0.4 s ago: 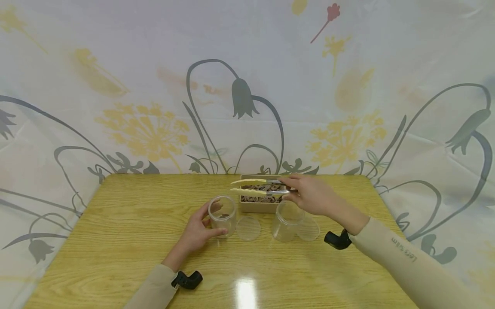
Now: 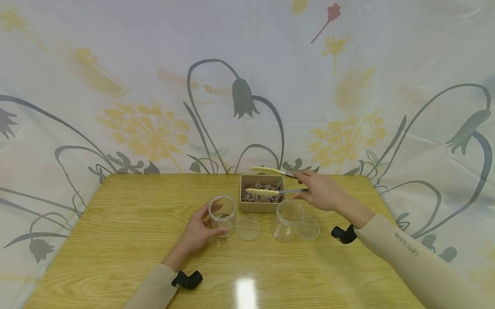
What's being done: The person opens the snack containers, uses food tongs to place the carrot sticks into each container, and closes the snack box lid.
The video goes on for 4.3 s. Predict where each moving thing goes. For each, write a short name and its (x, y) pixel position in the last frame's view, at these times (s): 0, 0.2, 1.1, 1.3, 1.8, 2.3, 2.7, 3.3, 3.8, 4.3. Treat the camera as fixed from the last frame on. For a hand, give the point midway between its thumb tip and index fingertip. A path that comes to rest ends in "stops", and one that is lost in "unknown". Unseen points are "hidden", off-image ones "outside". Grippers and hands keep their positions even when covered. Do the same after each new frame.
yellow-tipped metal food tongs: (282, 183) (286, 182) (290, 185) (290, 184) (289, 184) (290, 182) (289, 179) (290, 181) stops

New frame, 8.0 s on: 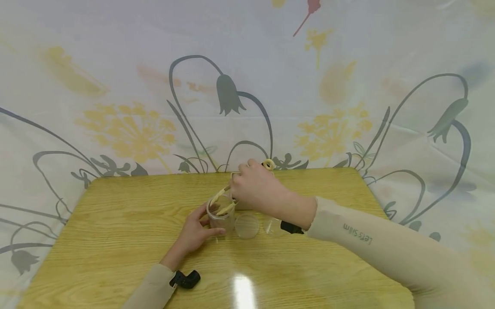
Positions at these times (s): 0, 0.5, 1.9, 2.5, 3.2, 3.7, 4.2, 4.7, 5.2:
yellow-tipped metal food tongs: (236, 193) (261, 174) (282, 183) (283, 181) (287, 172) (289, 167) (286, 164) (271, 172) (259, 189)
bunch of brownish snack sticks: hidden hidden (251, 188) (251, 186) (253, 176) (253, 173) (247, 170) (227, 182) (217, 200)
right hand: (244, 187) (268, 170) (291, 185) (291, 181) (297, 174) (299, 169) (297, 166) (283, 173) (271, 189)

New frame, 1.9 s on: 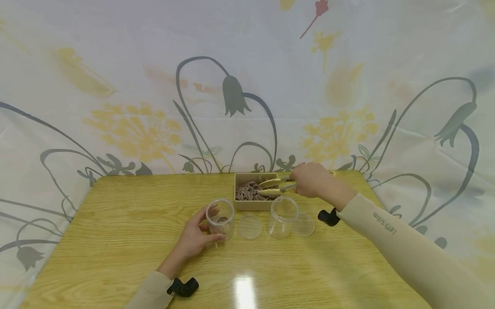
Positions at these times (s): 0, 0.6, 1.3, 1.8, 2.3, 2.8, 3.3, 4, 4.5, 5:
yellow-tipped metal food tongs: (286, 185) (287, 182) (291, 174) (293, 169) (291, 166) (276, 173) (263, 190) (262, 189) (260, 188) (257, 189)
bunch of brownish snack sticks: (254, 189) (254, 187) (257, 177) (257, 174) (251, 171) (231, 182) (221, 200) (222, 203) (221, 206) (221, 208)
right hand: (295, 187) (295, 182) (301, 175) (303, 171) (302, 168) (288, 175) (275, 190) (274, 188) (268, 182) (261, 185)

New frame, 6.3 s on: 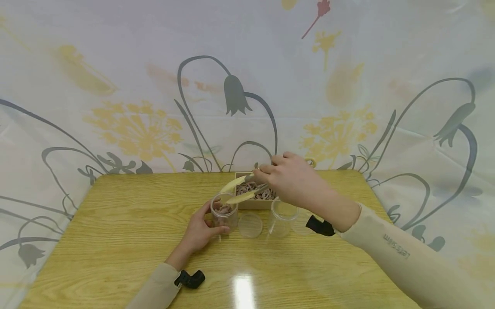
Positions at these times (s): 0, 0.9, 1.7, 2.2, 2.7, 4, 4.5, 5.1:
yellow-tipped metal food tongs: (258, 182) (283, 175) (284, 180) (282, 181) (283, 177) (275, 168) (260, 183) (260, 189)
bunch of brownish snack sticks: hidden hidden hidden (257, 195) (253, 188) (237, 176) (218, 192) (221, 199)
right hand: (264, 176) (293, 174) (292, 180) (291, 182) (291, 175) (288, 167) (275, 180) (272, 186)

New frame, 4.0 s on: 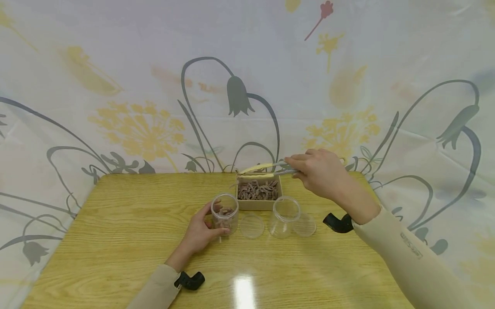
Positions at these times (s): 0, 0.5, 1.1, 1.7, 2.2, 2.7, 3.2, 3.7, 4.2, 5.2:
yellow-tipped metal food tongs: (278, 169) (263, 183) (262, 189) (259, 190) (259, 187) (280, 176) (288, 179) (285, 180) (286, 180) (286, 176)
bunch of brownish snack sticks: (239, 176) (220, 193) (223, 199) (221, 205) (223, 212) hidden hidden hidden hidden hidden
bunch of brownish snack sticks: hidden hidden hidden hidden hidden hidden hidden hidden (261, 191) (253, 181)
right hand: (290, 168) (277, 180) (274, 187) (270, 185) (272, 184) (291, 176) (302, 177) (292, 175) (294, 176) (299, 175)

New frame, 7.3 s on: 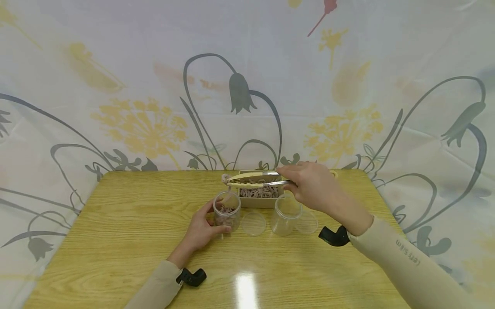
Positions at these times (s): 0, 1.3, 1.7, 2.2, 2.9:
yellow-tipped metal food tongs: (268, 179) (258, 189) (253, 188) (246, 190) (262, 176)
bunch of brownish snack sticks: (227, 181) (223, 204) (223, 205) (223, 206) (227, 210)
right hand: (281, 179) (272, 189) (264, 187) (252, 194) (272, 172)

